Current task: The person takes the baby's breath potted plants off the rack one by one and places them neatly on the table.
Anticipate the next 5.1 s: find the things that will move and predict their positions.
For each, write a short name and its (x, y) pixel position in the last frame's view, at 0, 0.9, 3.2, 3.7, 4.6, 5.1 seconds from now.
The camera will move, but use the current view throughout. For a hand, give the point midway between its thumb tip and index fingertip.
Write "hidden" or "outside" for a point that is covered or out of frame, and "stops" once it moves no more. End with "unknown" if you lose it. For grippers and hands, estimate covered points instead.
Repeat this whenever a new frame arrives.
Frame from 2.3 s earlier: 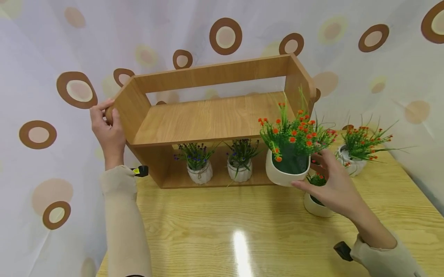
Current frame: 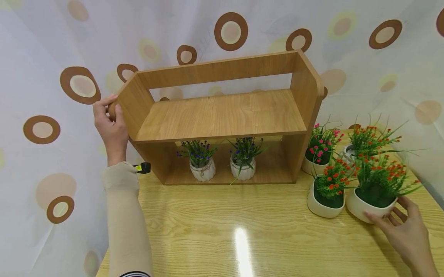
right hand: (383, 196) (372, 196) unknown

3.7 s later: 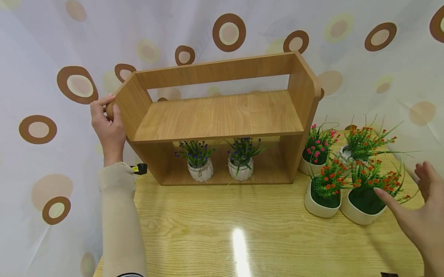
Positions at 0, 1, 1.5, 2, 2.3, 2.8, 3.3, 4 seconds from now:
purple flowers in ribbed white pot: (241, 162) (241, 162) (241, 162) (241, 161) (241, 161) (242, 161) (251, 165) (265, 180)
right hand: (399, 173) (295, 150) (259, 166) (246, 163) (246, 162) (247, 162) (255, 168) (267, 183)

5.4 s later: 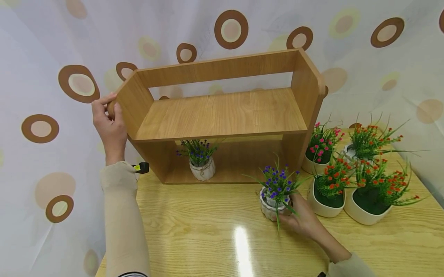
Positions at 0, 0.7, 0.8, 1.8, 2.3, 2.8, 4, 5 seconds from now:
left hand: (126, 99) (125, 99) (125, 100) (125, 100) (125, 100) (126, 100) (128, 107) (179, 157)
right hand: (280, 199) (276, 199) (275, 199) (275, 199) (276, 201) (277, 199) (291, 186) (323, 85)

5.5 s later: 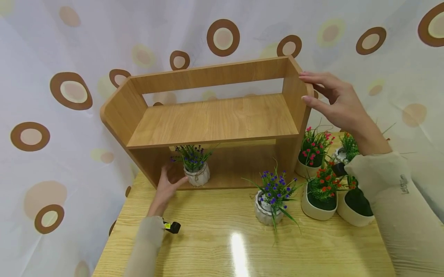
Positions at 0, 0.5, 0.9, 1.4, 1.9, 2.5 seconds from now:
left hand: (186, 167) (200, 167) stops

